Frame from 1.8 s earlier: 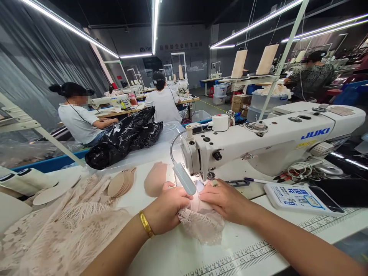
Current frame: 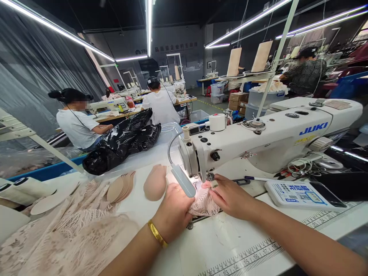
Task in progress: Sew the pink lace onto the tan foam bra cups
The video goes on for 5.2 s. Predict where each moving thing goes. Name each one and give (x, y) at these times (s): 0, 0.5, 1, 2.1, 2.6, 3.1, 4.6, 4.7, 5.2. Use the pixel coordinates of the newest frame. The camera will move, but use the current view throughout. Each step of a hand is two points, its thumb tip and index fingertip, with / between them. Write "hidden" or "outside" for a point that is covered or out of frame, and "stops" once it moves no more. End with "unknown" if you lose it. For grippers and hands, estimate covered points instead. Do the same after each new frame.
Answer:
pink lace and foam bra cup: (198, 199) (197, 204) (198, 203) (197, 196) (197, 197) (189, 193) hidden hidden hidden
pink lace and foam bra cup: hidden hidden hidden hidden hidden hidden (118, 272) (136, 258) (165, 267)
left hand: (190, 205)/(195, 208) (183, 226)/(194, 220) (183, 209)/(198, 206) (183, 204)/(195, 204) (183, 204)/(196, 201) (195, 212)/(204, 217) (128, 242)/(137, 237) (141, 231)/(142, 234) (149, 256)/(148, 242)
right hand: (212, 191)/(216, 200) (214, 195)/(209, 203) (213, 196)/(204, 201) (214, 186)/(210, 192) (214, 188)/(210, 194) (215, 204)/(210, 212) (197, 240)/(191, 237) (187, 266)/(179, 226) (184, 223)/(182, 230)

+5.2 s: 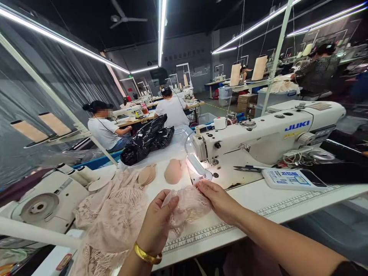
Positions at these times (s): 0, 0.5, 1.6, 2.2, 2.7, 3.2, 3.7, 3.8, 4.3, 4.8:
pink lace and foam bra cup: (187, 205) (189, 210) (206, 208) (183, 187) (187, 183) (189, 182) (188, 182) (188, 182) (197, 182) (199, 183)
left hand: (180, 195)/(176, 195) (177, 194)/(172, 205) (186, 211)/(199, 203) (178, 190)/(180, 190) (198, 187)/(200, 195) (204, 185)/(206, 188) (206, 185)/(211, 186) (205, 184)/(209, 187) (201, 179)/(206, 178) (201, 178)/(205, 178)
right hand: (198, 184)/(196, 193) (202, 184)/(203, 190) (206, 187)/(206, 181) (201, 190)/(194, 190) unknown

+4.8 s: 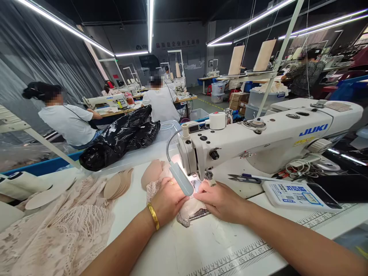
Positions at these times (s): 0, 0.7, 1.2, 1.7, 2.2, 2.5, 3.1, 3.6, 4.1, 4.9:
pink lace and foam bra cup: (185, 201) (178, 209) (173, 268) (181, 265) (183, 261) (183, 257) (201, 244) (214, 228) (215, 224) (204, 216)
left hand: (187, 194)/(194, 193) (179, 215)/(187, 206) (162, 248)/(163, 232) (154, 229)/(172, 231) (167, 243)/(174, 225) (169, 236)/(175, 220) (186, 271)/outside (206, 239)/(212, 244) (209, 230)/(215, 239) (185, 214)/(193, 221)
right hand: (210, 198)/(201, 204) (191, 208)/(189, 195) outside/(193, 244) (202, 271)/(204, 216) (204, 270)/(204, 217) (204, 270)/(204, 217) (198, 203)/(200, 211) (208, 196)/(205, 204) (210, 193)/(202, 198) (209, 192)/(204, 198)

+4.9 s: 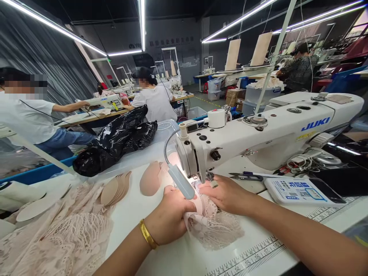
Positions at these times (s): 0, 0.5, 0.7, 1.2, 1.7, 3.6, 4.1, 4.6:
pink lace and foam bra cup: (207, 219) (204, 213) (201, 209) (199, 205) (185, 190) (194, 200) stops
right hand: (211, 193)/(206, 199) (215, 197)/(217, 205) (214, 192)/(214, 200) (214, 187)/(211, 194) (201, 220)/(196, 212) (206, 194)/(206, 199) (210, 187)/(208, 188) (209, 188)/(208, 189)

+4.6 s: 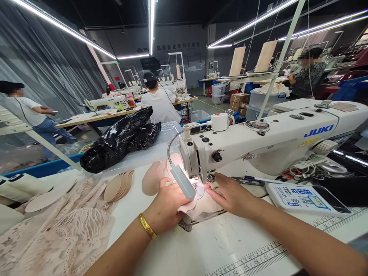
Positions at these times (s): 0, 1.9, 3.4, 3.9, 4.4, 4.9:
pink lace and foam bra cup: (194, 201) (185, 192) (156, 228) (162, 212) (161, 201) (159, 203)
left hand: (181, 209)/(190, 209) (172, 185)/(180, 188) (183, 240)/(193, 237) (192, 211)/(197, 222) (192, 201)/(195, 213) (192, 199)/(198, 206)
right hand: (210, 189)/(209, 190) (206, 195)/(203, 197) unknown

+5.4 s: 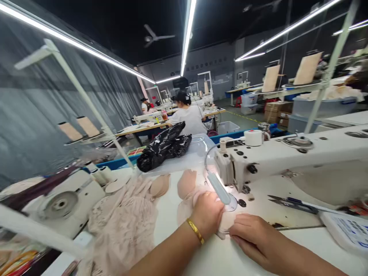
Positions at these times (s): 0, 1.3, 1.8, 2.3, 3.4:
pink lace and foam bra cup: hidden (115, 258) (123, 248) (115, 250) outside
left hand: (222, 209)/(224, 212) outside (119, 229)/(116, 225) (121, 213)/(129, 211) (188, 252)/(195, 242)

